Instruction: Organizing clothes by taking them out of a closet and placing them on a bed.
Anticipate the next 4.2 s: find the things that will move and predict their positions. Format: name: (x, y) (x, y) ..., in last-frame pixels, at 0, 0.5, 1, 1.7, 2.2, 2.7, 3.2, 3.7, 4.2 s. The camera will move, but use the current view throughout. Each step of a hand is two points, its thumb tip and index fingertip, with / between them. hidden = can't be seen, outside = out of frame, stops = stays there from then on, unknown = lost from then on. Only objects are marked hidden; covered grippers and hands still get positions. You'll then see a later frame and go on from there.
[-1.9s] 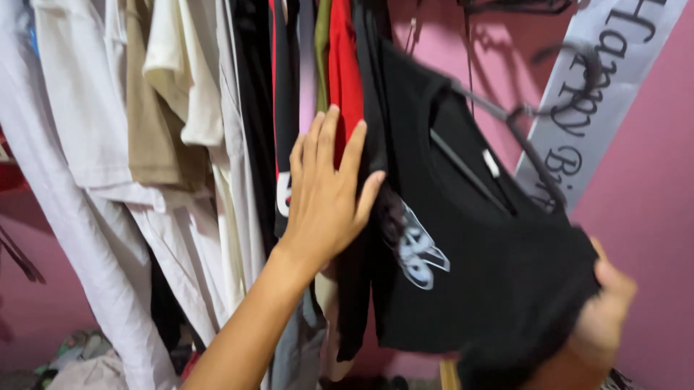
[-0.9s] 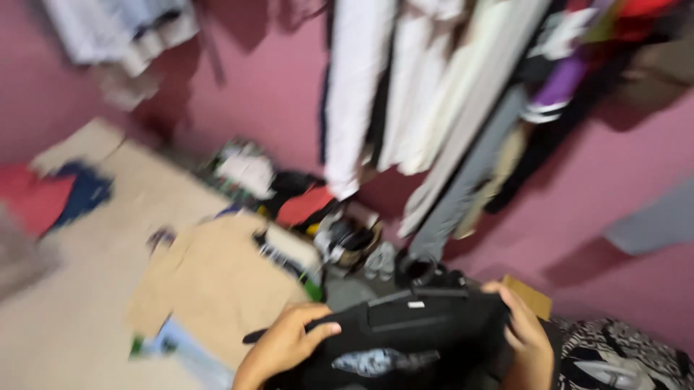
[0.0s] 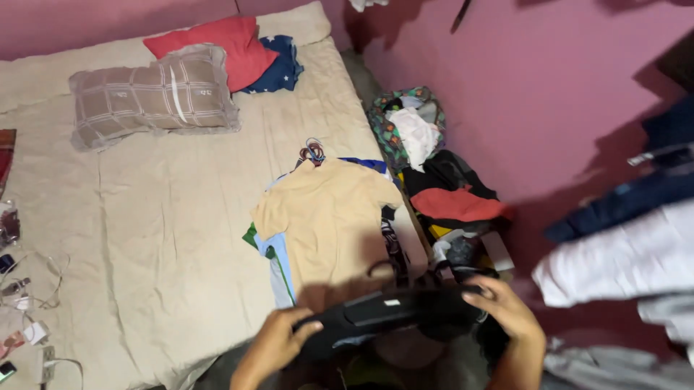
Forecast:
black printed T-shirt on dark hanger: (393, 316) (341, 217) (329, 220) (360, 225) stops
left hand: (319, 325)/(315, 318) (294, 169)/(272, 159) (320, 240)/(304, 225) (377, 252)/(376, 229) (438, 331)/(450, 305) outside unknown
right hand: (464, 296)/(461, 287) (378, 154)/(384, 141) (362, 225)/(371, 213) (424, 248)/(424, 239) (547, 368)/(555, 353) outside unknown

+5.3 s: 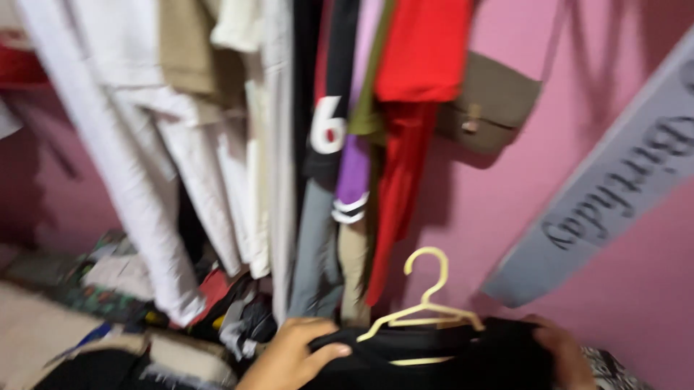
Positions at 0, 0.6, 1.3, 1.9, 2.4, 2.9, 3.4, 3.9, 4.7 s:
plain black T-shirt on yellow hanger: (434, 363) outside outside outside outside stops
red polo shirt on hanger: (418, 76) (418, 76) (418, 76) (418, 76) (418, 76) (418, 76) (418, 76) (418, 76) (513, 42)
left hand: (345, 352)/(338, 342) outside outside outside outside (104, 348)/(78, 310) (240, 304)/(219, 240) (437, 170)/(413, 66) outside
right hand: (527, 372)/(508, 359) (313, 347)/(305, 355) (104, 357)/(99, 354) outside outside/(73, 379) (138, 338)/(142, 310) (294, 306)/(298, 273) (454, 216)/(460, 177) outside

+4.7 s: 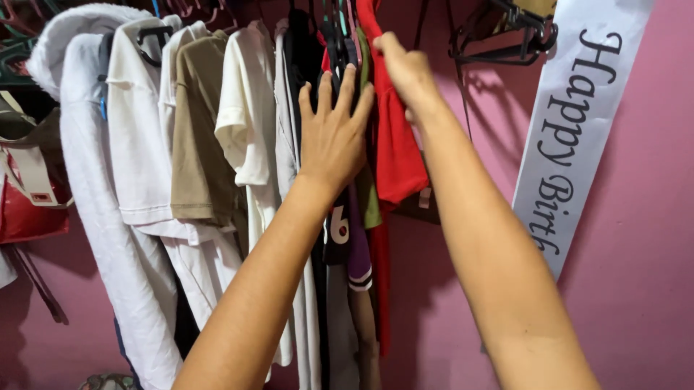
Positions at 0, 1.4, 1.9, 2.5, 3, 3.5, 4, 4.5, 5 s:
red polo shirt on hanger: (396, 141) (426, 252) outside outside outside outside outside outside outside
left hand: (358, 124)/(369, 86) (371, 206)/(362, 166) outside/(340, 328) outside outside outside outside outside outside
right hand: (377, 38)/(375, 60) (483, 260)/(466, 243) unknown

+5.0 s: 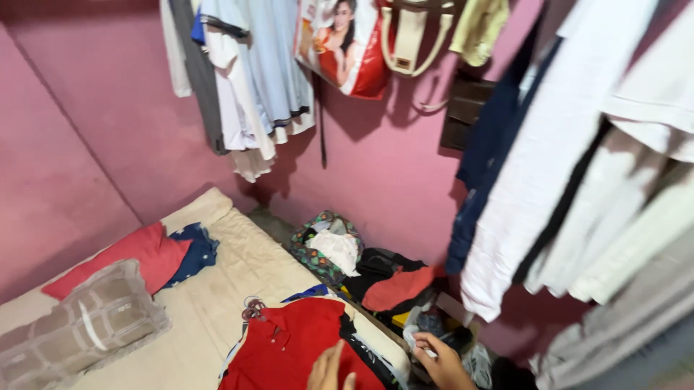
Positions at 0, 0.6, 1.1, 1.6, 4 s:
left hand: (355, 373)/(341, 339) (461, 386)/(471, 371) outside outside outside
right hand: (414, 348)/(413, 336) outside outside outside (576, 385)/(559, 383)

